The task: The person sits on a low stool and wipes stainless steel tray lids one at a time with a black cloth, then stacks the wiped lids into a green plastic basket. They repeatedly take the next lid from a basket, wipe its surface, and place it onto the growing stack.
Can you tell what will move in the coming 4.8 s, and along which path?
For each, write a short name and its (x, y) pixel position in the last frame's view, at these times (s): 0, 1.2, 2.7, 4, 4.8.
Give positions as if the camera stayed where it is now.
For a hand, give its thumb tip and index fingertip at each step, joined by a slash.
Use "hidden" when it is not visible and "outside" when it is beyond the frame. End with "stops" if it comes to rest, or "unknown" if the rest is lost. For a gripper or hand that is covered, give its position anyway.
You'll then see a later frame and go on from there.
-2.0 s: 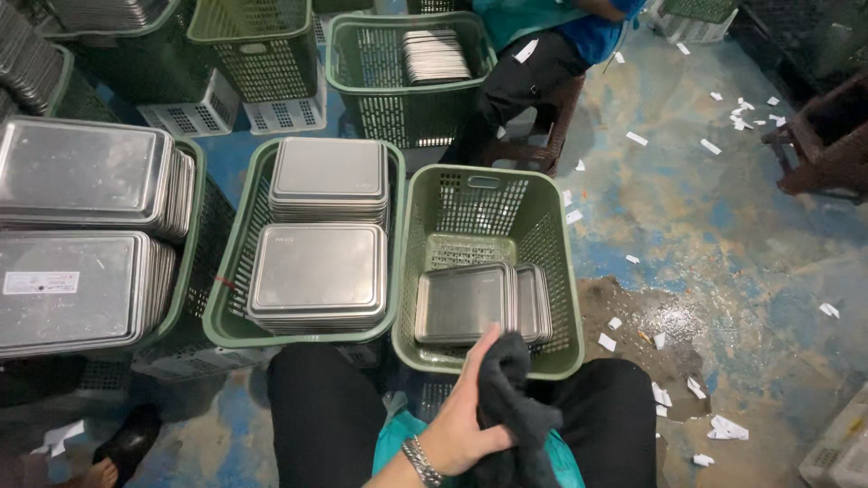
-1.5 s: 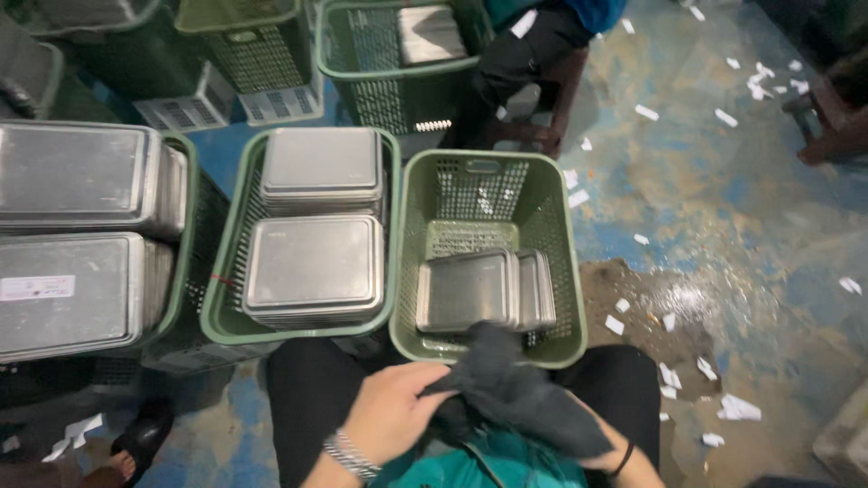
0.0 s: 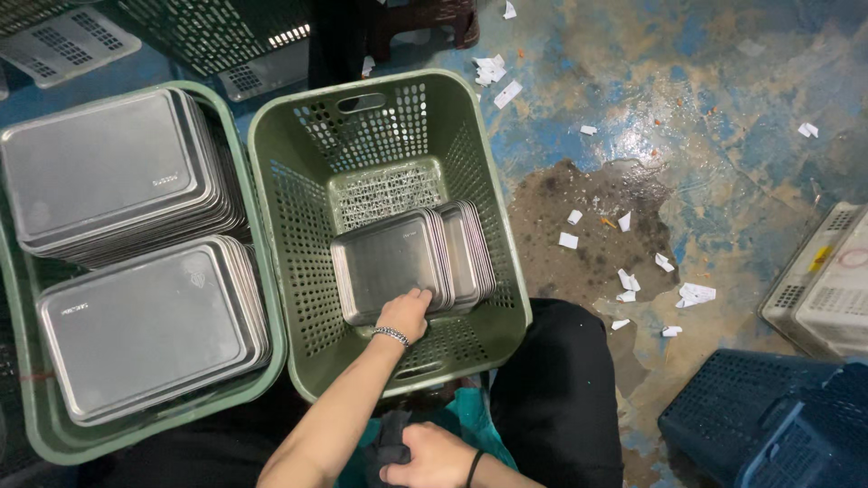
black cloth: (391, 442) (413, 466) outside outside (412, 459)
stainless steel tray lid: (388, 266) (346, 269) outside outside outside
left hand: (424, 312)/(432, 294) (362, 283)/(350, 259) (406, 419)/(431, 402) (399, 427)/(455, 411) (395, 367)/(442, 371)
right hand: (381, 476)/(390, 460) (397, 475)/(418, 441) outside outside (442, 487)/(425, 473)

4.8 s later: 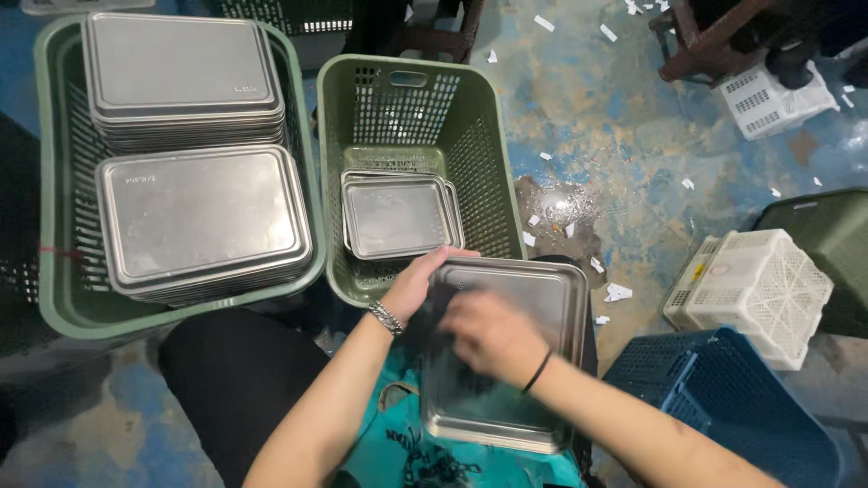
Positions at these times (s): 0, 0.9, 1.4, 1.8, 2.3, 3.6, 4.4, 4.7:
black cloth: (450, 325) (509, 314) (452, 393) (528, 357) (469, 335) (411, 382) (408, 345) (409, 346)
stainless steel tray lid: (505, 355) (511, 366) (492, 357) (508, 386) (499, 383) (197, 173) (184, 217) (184, 217)
stainless steel tray lid: (396, 217) (396, 217) (396, 217) (396, 217) (396, 217) (396, 217) (390, 219) (418, 198)
left hand: (445, 250)/(476, 261) (456, 262)/(484, 266) (428, 259)/(462, 263) (453, 288)/(470, 283) (435, 274)/(472, 282) (242, 269)/(233, 209) (381, 258)/(382, 241) (401, 212)/(399, 200)
right hand: (472, 348)/(463, 333) (505, 317)/(512, 295) (448, 394)/(440, 372) (546, 352)/(544, 334) (468, 339)/(472, 304) (419, 391)/(402, 368) (397, 353)/(390, 341) (403, 356)/(392, 341)

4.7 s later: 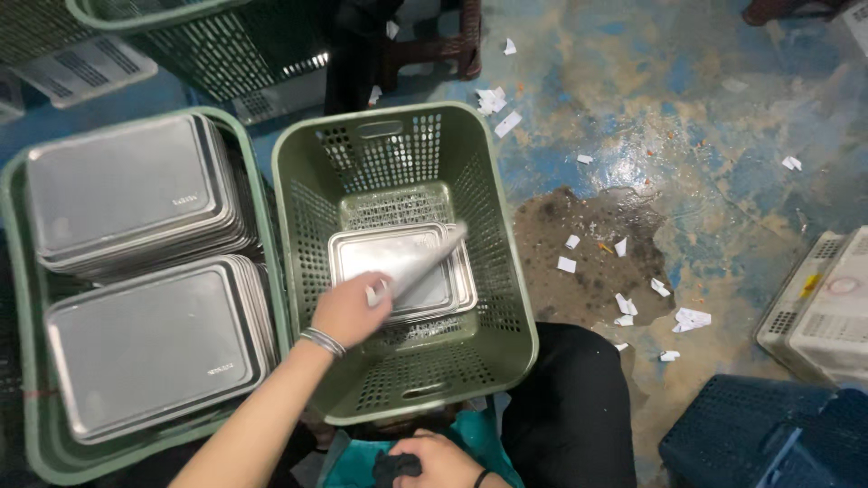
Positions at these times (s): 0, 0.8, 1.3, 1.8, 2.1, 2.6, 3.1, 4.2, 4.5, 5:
black cloth: (396, 468) (408, 472) outside outside outside (468, 483) outside outside outside outside
stainless steel tray lid: (414, 264) (421, 281) (522, 281) (478, 371) outside outside outside outside outside outside
left hand: (386, 295)/(385, 277) (423, 290)/(402, 278) (505, 307)/(513, 314) (411, 348)/(403, 316) (415, 412)/(434, 395) (403, 423)/(421, 392) (386, 453)/(405, 415) (371, 448)/(406, 423) (378, 426)/(425, 414) (377, 402)/(424, 407)
right hand: outside/(379, 458) outside/(389, 442) outside/(395, 477) outside outside/(477, 478) outside/(480, 484) outside outside outside outside

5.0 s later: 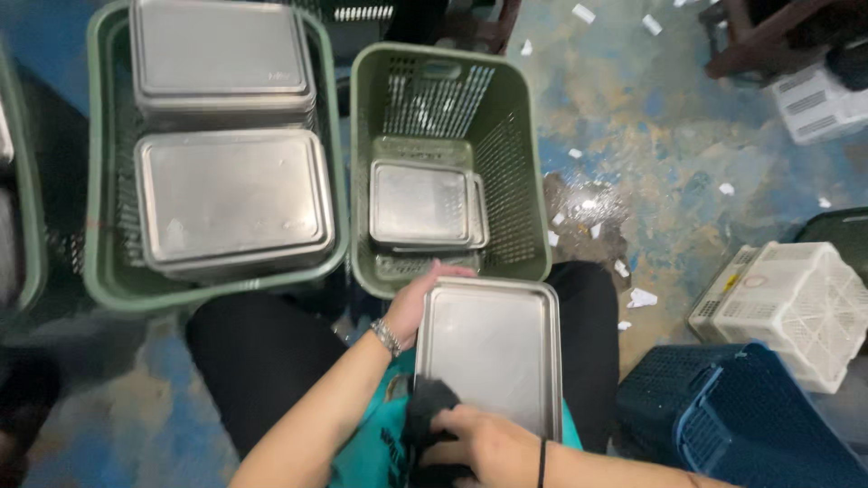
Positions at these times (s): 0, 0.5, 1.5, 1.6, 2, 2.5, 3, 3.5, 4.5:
black cloth: (431, 423) (543, 336) (478, 439) (429, 427) (413, 378) (443, 346) (468, 363) (519, 376) (560, 236)
stainless steel tray lid: (491, 369) (504, 380) (499, 377) (504, 362) (234, 171) (232, 193) stops
left hand: (442, 262)/(476, 274) (465, 273)/(490, 276) (463, 300)/(470, 288) (455, 310)/(455, 298) (280, 261)/(270, 207) (433, 341)/(418, 292) (419, 382)/(420, 360) (480, 392)/(467, 318) (625, 427)/(636, 378)
right hand: (460, 431)/(428, 410) (554, 367)/(534, 351) (498, 450)/(474, 439) (449, 448)/(428, 434) (429, 407)/(416, 383) (449, 313)/(441, 311) (528, 371)/(515, 358) (565, 337)/(497, 314) (523, 244)/(510, 234)

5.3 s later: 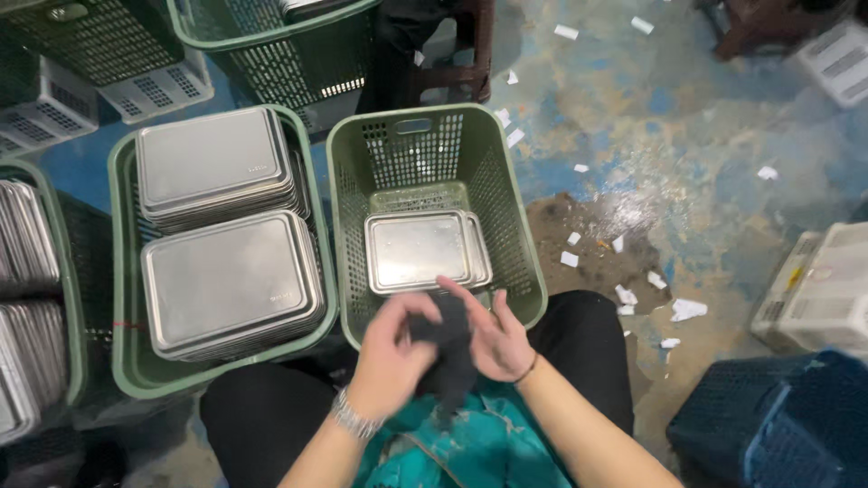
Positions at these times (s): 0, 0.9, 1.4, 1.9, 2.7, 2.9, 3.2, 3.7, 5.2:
black cloth: (448, 346) (439, 325) (437, 330) (457, 351) (719, 403) (662, 380) (478, 323) (462, 368) (457, 372)
stainless steel tray lid: (418, 251) (422, 249) (435, 250) (436, 245) (511, 245) (502, 382) (512, 424) (522, 423) (497, 435)
left hand: (444, 353)/(445, 320) (399, 285)/(398, 284) (417, 220)/(396, 218) (442, 252)/(435, 235) (469, 256)/(452, 237) (440, 317)/(445, 312) (446, 335)/(466, 328) (455, 349)/(472, 331) (431, 321)/(464, 324)
right hand: (504, 290)/(449, 279) (426, 306)/(420, 308) (421, 311)/(417, 311) (452, 341)/(435, 335) (770, 384)/(725, 335) (664, 430)/(660, 377) (461, 361)/(454, 324) (447, 400)/(433, 359) (481, 425)/(460, 392)

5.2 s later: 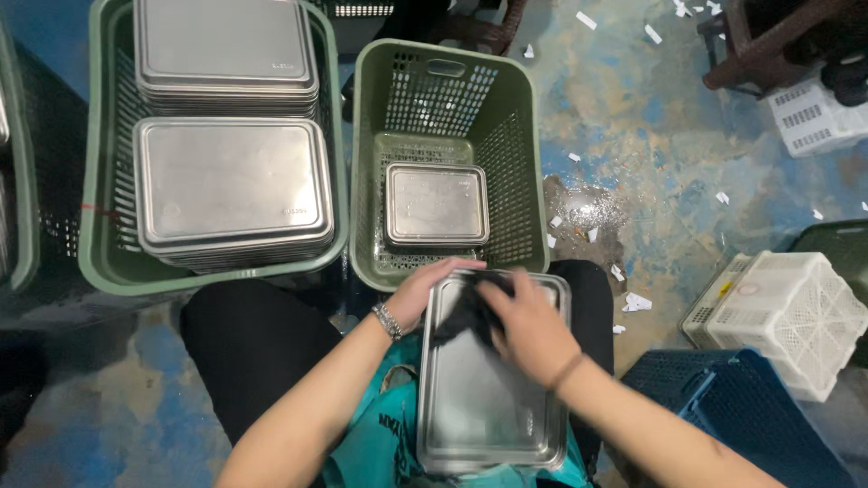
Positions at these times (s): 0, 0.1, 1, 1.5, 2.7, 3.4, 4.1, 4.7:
black cloth: (472, 309) (470, 434) (513, 312) (512, 349) (457, 467) (398, 407) (408, 349) (410, 343)
stainless steel tray lid: (495, 373) (491, 374) (501, 380) (501, 373) (500, 374) (387, 296) (238, 178) (238, 178)
stainless steel tray lid: (435, 203) (435, 203) (435, 203) (435, 203) (435, 203) (435, 203) (435, 203) (455, 193)
left hand: (452, 258)/(480, 267) (453, 262)/(480, 272) (445, 262)/(484, 272) (449, 266)/(483, 272) (444, 261)/(486, 279) (333, 312)/(330, 285) (378, 202)/(375, 182) (428, 218)/(415, 199)
right hand: (488, 360)/(473, 328) (493, 435)/(465, 405) (501, 330)/(496, 297) (525, 373)/(514, 332) (455, 439)/(428, 419) (412, 414)/(396, 401) (405, 358)/(395, 336) (404, 344)/(387, 324)

